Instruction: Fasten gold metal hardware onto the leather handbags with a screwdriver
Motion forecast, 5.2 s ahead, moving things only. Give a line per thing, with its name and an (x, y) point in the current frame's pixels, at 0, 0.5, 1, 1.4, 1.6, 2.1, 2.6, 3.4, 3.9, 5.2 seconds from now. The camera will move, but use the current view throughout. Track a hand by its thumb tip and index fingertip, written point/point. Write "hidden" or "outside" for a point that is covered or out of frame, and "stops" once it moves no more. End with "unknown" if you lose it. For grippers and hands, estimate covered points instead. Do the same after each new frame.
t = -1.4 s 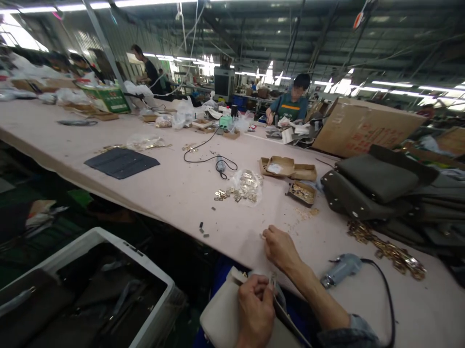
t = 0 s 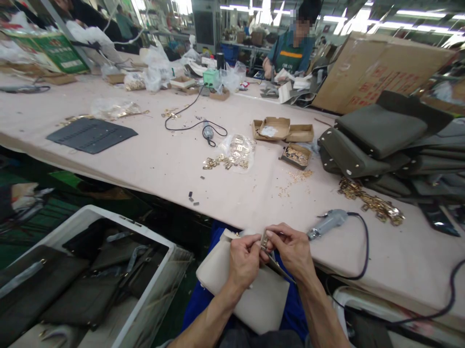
right hand: (268, 232)/(266, 231) (268, 232)/(265, 231) (267, 232)/(265, 232) (269, 238)/(263, 232) (271, 240)/(263, 231) (269, 241)/(261, 232) (271, 241)/(264, 232) stops

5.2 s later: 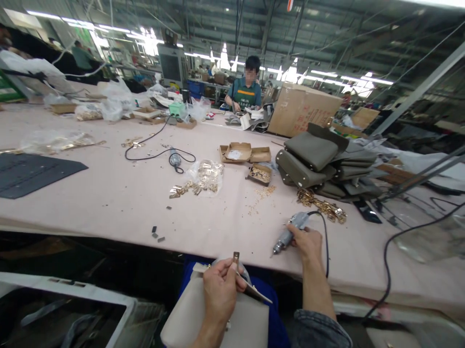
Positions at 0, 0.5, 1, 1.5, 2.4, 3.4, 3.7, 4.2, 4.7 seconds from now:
beige leather handbag: (217, 317) (218, 313) (217, 305) (217, 302) (216, 305) (216, 308) (217, 307) (217, 324) (216, 326)
gray corded electric screwdriver: hidden (302, 225) (297, 222) (297, 222) (299, 223) (299, 225) (300, 224) (287, 241) (277, 248)

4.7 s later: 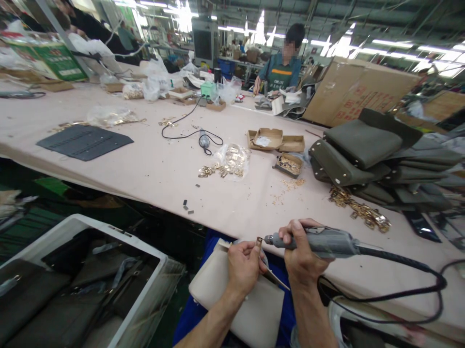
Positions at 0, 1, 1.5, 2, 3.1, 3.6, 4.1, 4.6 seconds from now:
beige leather handbag: (238, 295) (242, 289) (239, 283) (239, 279) (239, 284) (239, 294) stops
gray corded electric screwdriver: (314, 242) (343, 250) (329, 216) (319, 215) (316, 223) (304, 236) stops
right hand: (294, 221)/(300, 224) (302, 249)/(306, 242) (326, 201)/(331, 207) (318, 199)/(321, 206) (316, 208)/(320, 214) (302, 221)/(306, 226) stops

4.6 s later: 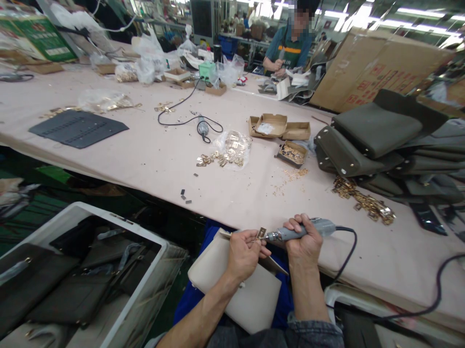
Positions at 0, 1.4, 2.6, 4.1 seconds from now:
gold metal clasp plate: (262, 234) (262, 235) (262, 235) (261, 245)
gray corded electric screwdriver: (302, 230) (312, 225) (311, 224) (311, 242)
right hand: (302, 216)/(305, 220) (296, 209)/(302, 213) (294, 206)/(301, 211) (286, 242)/(289, 236)

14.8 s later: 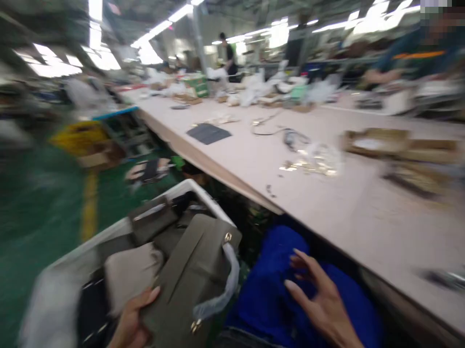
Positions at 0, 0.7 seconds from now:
olive handbag with plastic-wrapped handle: (193, 280) outside
right hand: (289, 281)/(295, 252) outside

